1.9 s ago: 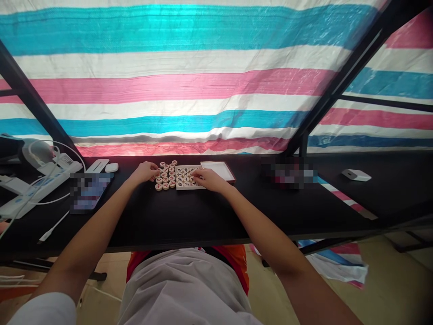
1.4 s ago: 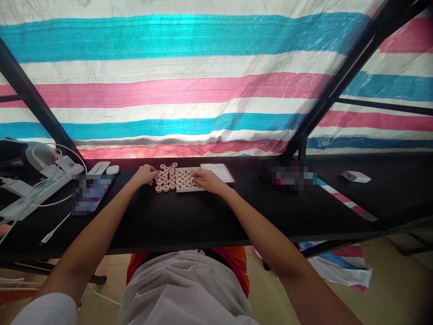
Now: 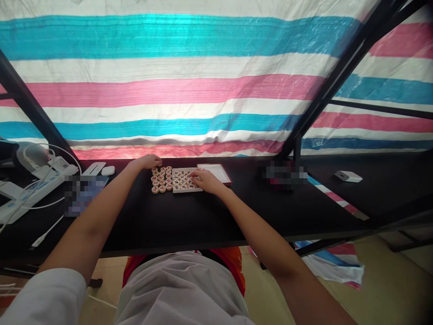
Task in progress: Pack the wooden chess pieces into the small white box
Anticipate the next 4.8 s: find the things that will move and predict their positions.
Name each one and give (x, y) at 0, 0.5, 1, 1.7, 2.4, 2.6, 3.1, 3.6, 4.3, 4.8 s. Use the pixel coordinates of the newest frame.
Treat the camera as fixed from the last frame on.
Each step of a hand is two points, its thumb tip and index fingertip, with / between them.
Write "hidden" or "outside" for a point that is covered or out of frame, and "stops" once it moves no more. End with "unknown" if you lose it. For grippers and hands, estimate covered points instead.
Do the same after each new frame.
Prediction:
white box lid: (214, 173) (214, 173) (214, 173) (214, 173) (214, 173) (214, 173) (214, 173) (211, 173) (217, 168) (201, 163)
left hand: (161, 164)/(162, 166) (160, 164)/(158, 167) (164, 163)/(162, 167) (164, 164)/(163, 166) (153, 170)/(154, 167) (154, 170)/(156, 168) (152, 167)/(158, 164) (181, 191)/(183, 192) (182, 193)/(186, 194) (183, 196)/(187, 197)
right hand: (193, 179)/(189, 178) (193, 179)/(189, 178) (193, 180)/(189, 178) (193, 180)/(189, 178) (193, 179)/(189, 179) (193, 180)/(189, 179) (197, 173)/(190, 173) (210, 172)/(209, 166) (229, 162)/(234, 159) (210, 171)/(208, 164)

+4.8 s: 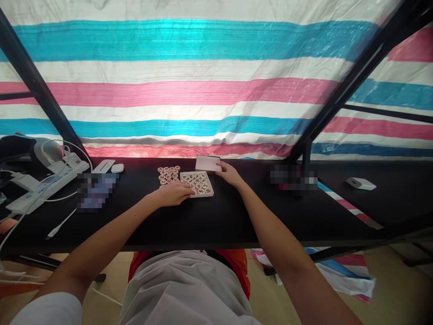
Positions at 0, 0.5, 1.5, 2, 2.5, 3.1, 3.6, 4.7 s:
white box lid: (208, 163) (196, 163) stops
round wooden chess piece: hidden hidden hidden hidden (205, 173) (220, 169) (210, 174) hidden
right hand: (217, 172)/(215, 165) (213, 173)/(204, 164) (203, 176)/(202, 175) (204, 176)/(203, 175) (200, 177)/(203, 176) (215, 170)/(217, 170) (209, 177)/(208, 174) (201, 178)/(199, 174)

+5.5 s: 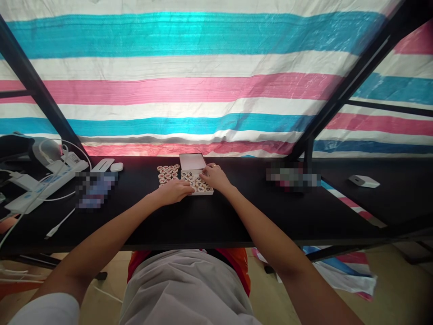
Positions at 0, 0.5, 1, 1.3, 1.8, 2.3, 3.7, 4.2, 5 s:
round wooden chess piece: hidden (207, 171) (221, 174) (217, 176) (213, 177) stops
round wooden chess piece: hidden hidden hidden hidden hidden hidden (207, 174) (223, 179) (216, 184)
right hand: (201, 175)/(203, 173) (203, 172)/(204, 170) (220, 176)/(221, 175) (216, 181)/(214, 175) (212, 183)/(209, 175) (213, 178)/(208, 171) (205, 176)/(204, 173) (222, 180)/(225, 179) (216, 179)/(220, 181)

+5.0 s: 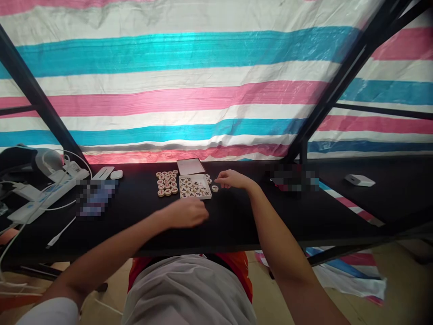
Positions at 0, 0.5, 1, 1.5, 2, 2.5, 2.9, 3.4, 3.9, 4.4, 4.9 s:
round wooden chess piece: hidden hidden hidden (206, 184) (225, 184) (215, 184) stops
left hand: (206, 219)/(205, 220) (195, 202)/(188, 203) (193, 200)/(189, 200) (192, 199)/(190, 201) (191, 199)/(190, 201) (192, 199)/(190, 200) (192, 199)/(191, 200) stops
right hand: (215, 183)/(219, 185) (201, 186)/(199, 183) (203, 188)/(202, 184) (202, 190)/(202, 187) (224, 188)/(224, 186) (212, 192)/(214, 184) (213, 189)/(214, 181) (215, 182)/(211, 180) (212, 177)/(208, 177) (208, 176)/(206, 174) (197, 187)/(195, 185)

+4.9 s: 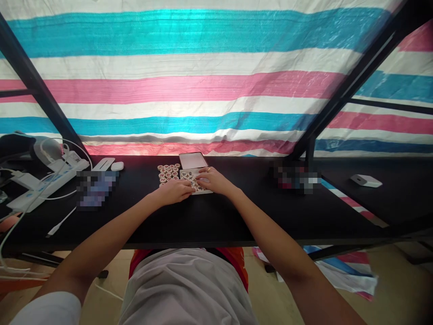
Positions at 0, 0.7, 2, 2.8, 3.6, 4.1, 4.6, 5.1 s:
round wooden chess piece: hidden (201, 178) (218, 163) (215, 172) hidden hidden (215, 172) (215, 172)
round wooden chess piece: hidden hidden hidden hidden (199, 178) (204, 172) (222, 173) (220, 175)
right hand: (198, 182)/(196, 180) (201, 179)/(198, 180) (215, 165)/(214, 164) (214, 175)/(213, 173) (198, 182)/(195, 181) (202, 175)/(200, 170) (220, 175)/(220, 172) (220, 179)/(217, 170)

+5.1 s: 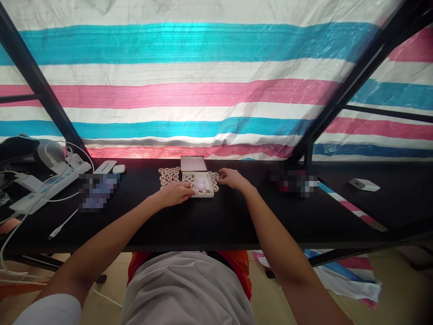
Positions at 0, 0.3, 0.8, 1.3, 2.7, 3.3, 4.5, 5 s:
round wooden chess piece: hidden hidden hidden (205, 181) (222, 182) hidden hidden hidden
right hand: (220, 182)/(218, 173) (220, 182)/(215, 173) (209, 178)/(205, 178) (205, 183)/(204, 189) (220, 186)/(222, 183) (201, 181)/(199, 180) (199, 185)/(194, 181) (201, 193)/(200, 186)

